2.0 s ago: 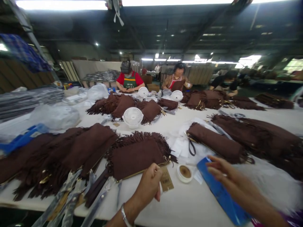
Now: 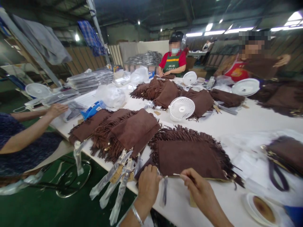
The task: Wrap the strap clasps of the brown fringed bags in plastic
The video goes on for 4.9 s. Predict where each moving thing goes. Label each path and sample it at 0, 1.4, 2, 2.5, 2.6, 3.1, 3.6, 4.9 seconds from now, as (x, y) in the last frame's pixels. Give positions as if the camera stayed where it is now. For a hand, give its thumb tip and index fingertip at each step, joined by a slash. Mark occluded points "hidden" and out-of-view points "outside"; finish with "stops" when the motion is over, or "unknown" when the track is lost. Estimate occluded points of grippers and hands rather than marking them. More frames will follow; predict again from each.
brown cardboard hang tag with white string: (194, 198) hidden hidden hidden hidden (161, 185) (161, 186) hidden
left hand: (158, 176)/(158, 172) (157, 177)/(157, 179) (157, 171)/(158, 179) (149, 172)/(151, 175) (149, 171)/(151, 173) (150, 161)/(149, 159) (159, 170)/(160, 173) (155, 178)/(158, 170)
right hand: (183, 176)/(182, 181) (167, 176)/(165, 179) (163, 176)/(162, 178) (167, 175)/(163, 174) (167, 174)/(163, 173) (163, 168)/(162, 173) (163, 169)/(162, 173) (161, 177)/(157, 177)

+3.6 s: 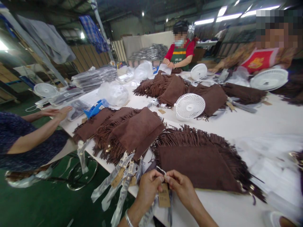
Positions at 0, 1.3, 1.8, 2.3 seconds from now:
left hand: (162, 177)/(163, 180) (157, 189)/(161, 176) (155, 185)/(157, 178) (153, 186)/(158, 181)
right hand: (166, 177)/(166, 180) (164, 186)/(160, 185) (162, 193)/(154, 191) (160, 190)/(154, 186)

